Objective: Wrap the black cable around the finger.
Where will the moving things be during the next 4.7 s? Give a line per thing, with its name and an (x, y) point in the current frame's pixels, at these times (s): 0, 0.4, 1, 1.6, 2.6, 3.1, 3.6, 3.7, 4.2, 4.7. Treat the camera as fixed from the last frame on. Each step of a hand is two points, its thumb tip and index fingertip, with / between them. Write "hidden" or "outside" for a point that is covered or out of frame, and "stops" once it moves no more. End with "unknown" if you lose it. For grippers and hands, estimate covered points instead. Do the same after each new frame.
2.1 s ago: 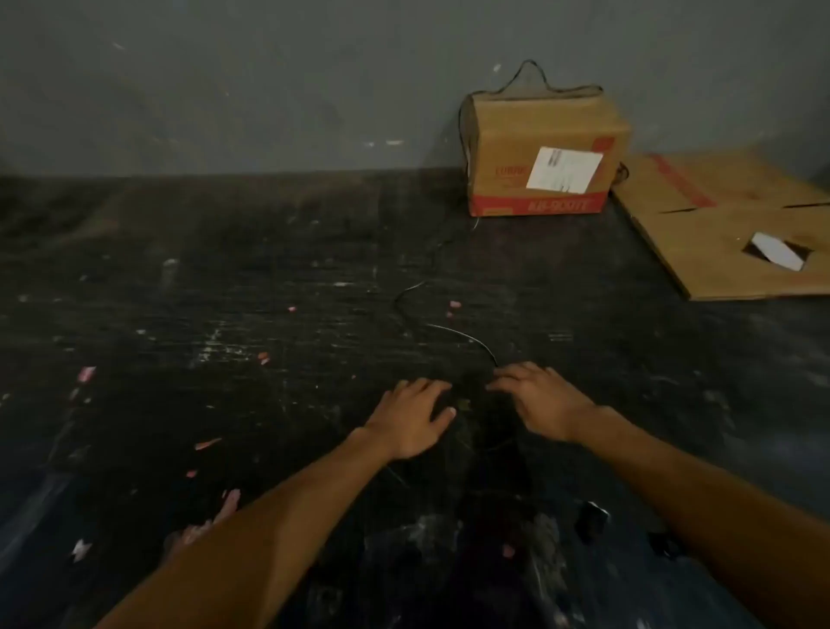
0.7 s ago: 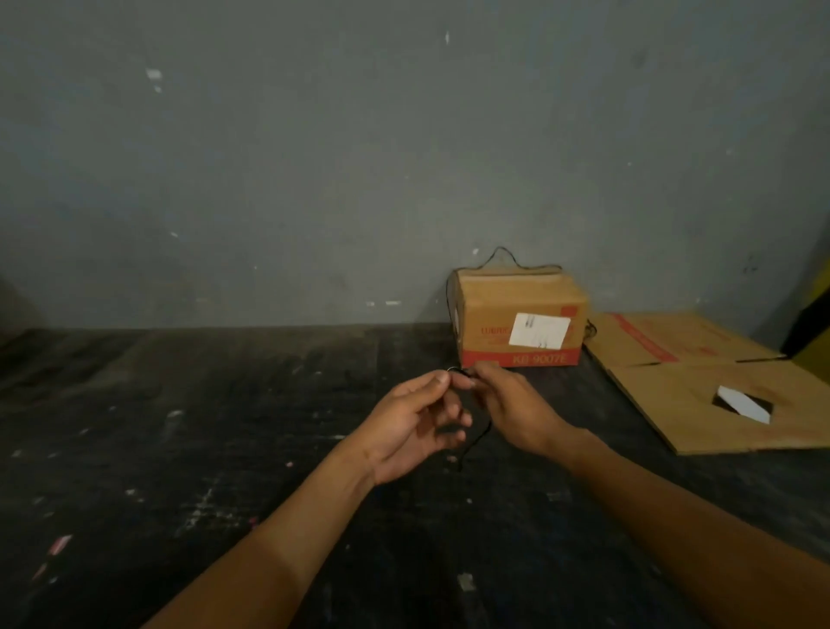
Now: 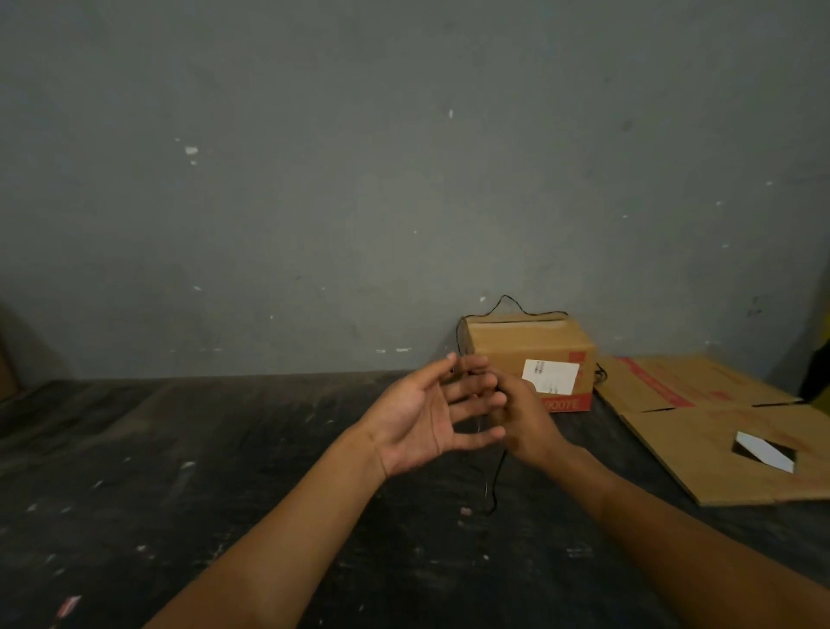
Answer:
black cable: (497, 473) (496, 487) (443, 420) (472, 389) (415, 385) (428, 439) (442, 425) (440, 411) (415, 374) (431, 430)
left hand: (458, 355)/(494, 364) (442, 307)/(484, 299) (438, 384)/(464, 388) (478, 404)/(520, 417) (416, 328)/(448, 312) (438, 405)/(469, 399) (466, 391)/(508, 377) (462, 373)/(505, 358) (416, 326)/(446, 308) (444, 388)/(476, 383)
right hand: (474, 399)/(457, 377) (456, 416)/(441, 415) (469, 381)/(468, 378) (483, 307)/(495, 297) (421, 493)/(425, 523) (469, 377)/(480, 384) (485, 341)/(481, 347) (487, 356)/(480, 366) (420, 482)/(420, 511) (452, 405)/(466, 405)

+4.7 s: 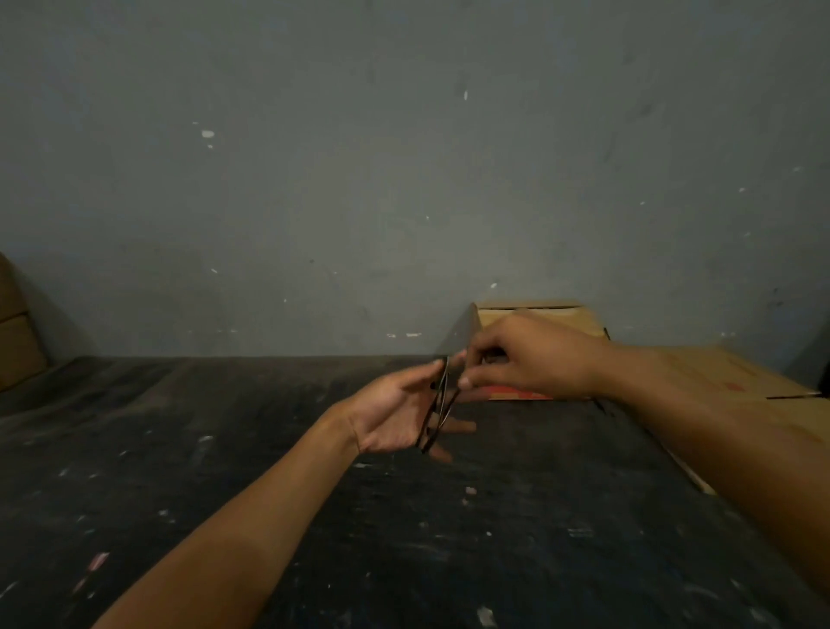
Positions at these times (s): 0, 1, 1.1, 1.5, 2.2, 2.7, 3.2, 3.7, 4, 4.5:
black cable: (437, 407) (463, 380) (460, 372) (437, 365) (452, 419) (462, 417) (456, 379) (433, 369) (439, 397) (462, 438)
left hand: (450, 365)/(481, 361) (482, 336)/(527, 321) (476, 330)/(518, 314) (441, 320)/(470, 304) (470, 380)/(504, 370) (487, 378)/(532, 370) (471, 338)/(510, 324) (432, 330)/(458, 314) (445, 358)/(469, 347) (482, 401)/(513, 389)
right hand: (457, 380)/(471, 381) (484, 416)/(468, 420) (465, 439)/(450, 449) (426, 470)/(414, 477) (481, 342)/(486, 339) (508, 331)/(496, 337) (459, 453)/(446, 461) (431, 480)/(421, 474) (458, 424)/(452, 421) (493, 335)/(497, 333)

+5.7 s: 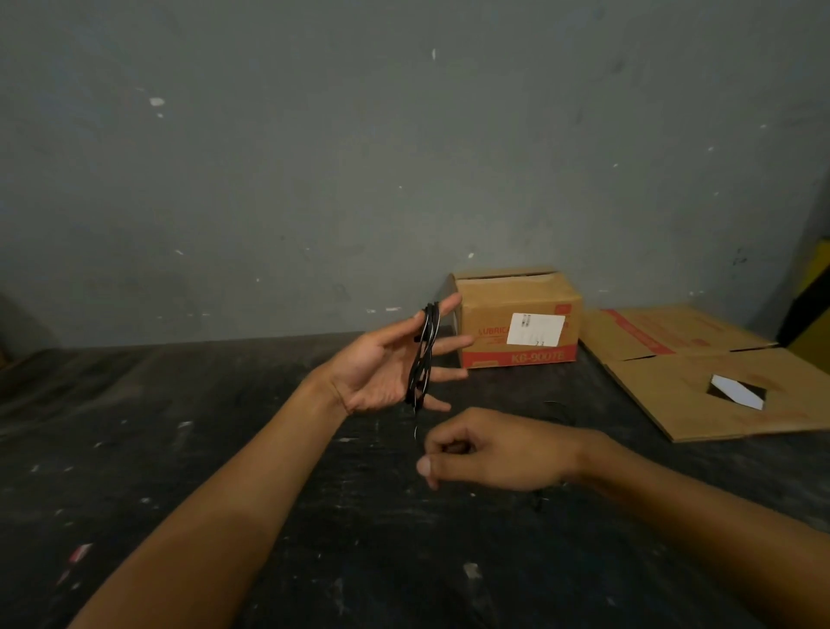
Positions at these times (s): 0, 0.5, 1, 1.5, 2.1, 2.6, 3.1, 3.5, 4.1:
black cable: (421, 357) (438, 399) (443, 396) (427, 335) (404, 354) (416, 376) (439, 413) (435, 391) (397, 314)
left hand: (434, 317)/(463, 301) (454, 362)/(481, 358) (464, 359)/(503, 343) (434, 295)/(472, 274) (407, 312)/(434, 297) (428, 340)/(458, 333) (457, 376)/(490, 366) (456, 352)/(506, 334) (395, 271)/(430, 250)
right hand: (418, 460)/(435, 480) (459, 349)/(469, 344) (494, 310)/(487, 316) (445, 415)/(430, 423) (416, 421)/(413, 438) (439, 340)/(459, 361) (477, 291)/(486, 299) (462, 335)/(451, 346) (400, 435)/(400, 467)

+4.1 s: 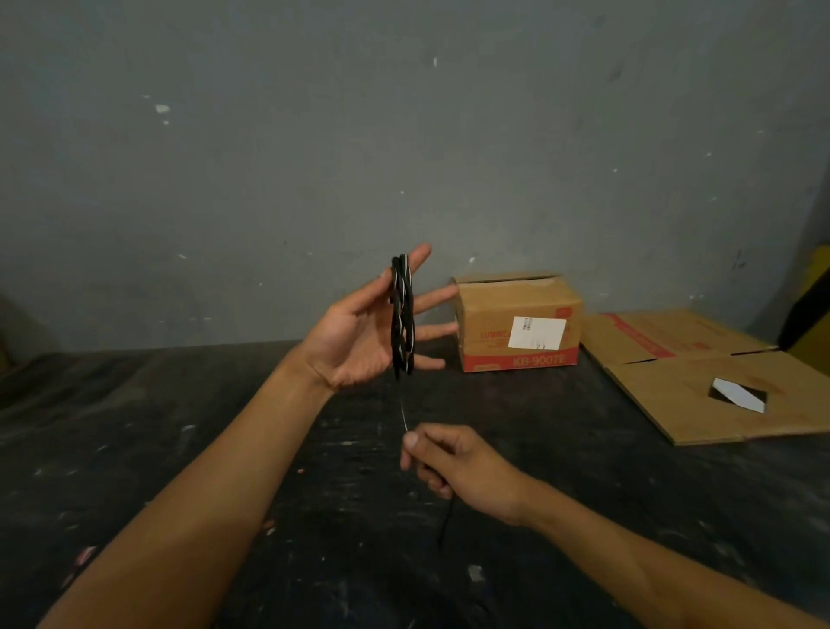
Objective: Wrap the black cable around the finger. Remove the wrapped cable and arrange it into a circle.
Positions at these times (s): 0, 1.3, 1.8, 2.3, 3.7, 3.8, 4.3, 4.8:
black cable: (402, 316) (427, 393) (422, 339) (427, 344) (427, 382) (424, 371) (406, 339) (410, 338)
left hand: (401, 275)/(434, 254) (445, 358)/(484, 343) (432, 300)/(480, 278) (433, 305)/(465, 287) (434, 342)/(481, 353) (423, 329)/(466, 341) (376, 312)/(388, 323) (375, 320)/(385, 341)
right hand: (405, 435)/(405, 467) (465, 324)/(460, 335) (441, 412)/(439, 436) (407, 462)/(410, 493) (481, 328)/(468, 332) (474, 344)/(462, 344) (453, 364)/(452, 352) (467, 350)/(454, 340)

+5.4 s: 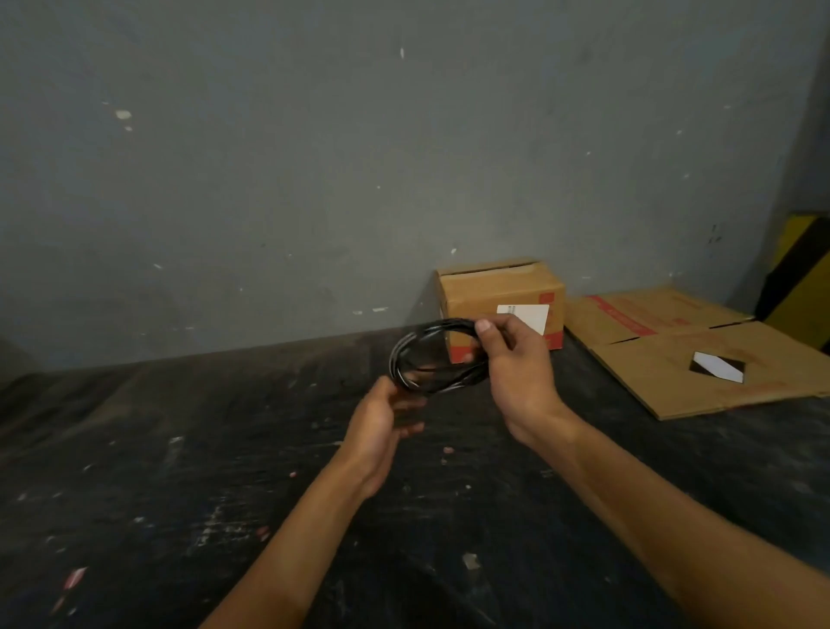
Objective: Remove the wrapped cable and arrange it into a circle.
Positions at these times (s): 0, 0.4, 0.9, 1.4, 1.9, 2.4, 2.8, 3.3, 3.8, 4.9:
black cable: (440, 357) (462, 411) (458, 413) (473, 457) (521, 577) outside outside (483, 563) (481, 548) (450, 501)
black binder clip: hidden hidden hidden outside outside outside (567, 608) (484, 520) (472, 505) (449, 489)
left hand: (399, 377)/(435, 373) (449, 379)/(449, 343) (439, 383)/(457, 368) (452, 404)/(469, 415) (502, 518)/(511, 525) (504, 590)/(519, 597) (490, 576)/(497, 577) (467, 494)/(484, 507) (459, 493)/(469, 506) (415, 457)/(427, 464)
right hand: (480, 322)/(466, 322) (459, 353)/(448, 358) (468, 384)/(454, 357) (476, 410)/(459, 403) (523, 519)/(534, 512) outside (571, 609)/(558, 601) (496, 513)/(479, 504) (492, 497)/(486, 500) (458, 496)/(454, 499)

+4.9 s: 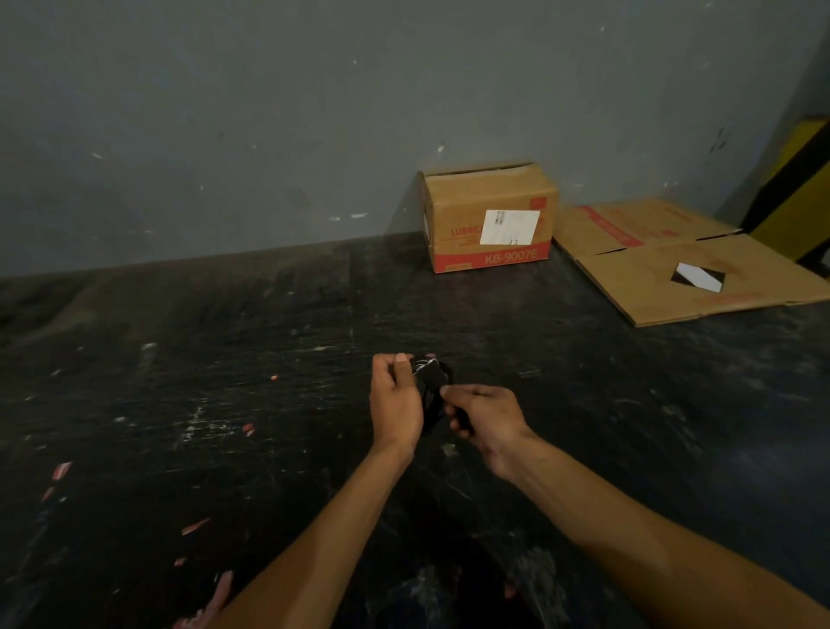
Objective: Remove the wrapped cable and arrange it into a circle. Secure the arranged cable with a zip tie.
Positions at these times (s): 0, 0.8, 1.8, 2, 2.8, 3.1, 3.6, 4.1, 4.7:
black cable: (433, 396) (447, 410) (444, 409) (442, 411) (457, 426) (456, 384) (457, 383) (475, 408) (493, 434)
black binder clip: (434, 381) (441, 376) (444, 380) (443, 381) (461, 391) (492, 361) (499, 387) (510, 447) (519, 475)
left hand: (399, 355)/(411, 361) (429, 375)/(430, 379) (432, 383)/(434, 392) (430, 381)/(431, 391) (450, 390)/(461, 393) (444, 391)/(445, 380) (421, 376)/(422, 362) (454, 383)/(464, 364) (486, 410)/(490, 387)
right hand: (442, 390)/(437, 394) (446, 393)/(441, 395) (446, 392)/(442, 382) (447, 405)/(440, 385) (465, 381)/(457, 371) (494, 351)/(492, 346) (501, 380)/(499, 375) (563, 422)/(562, 424) (641, 550)/(661, 524)

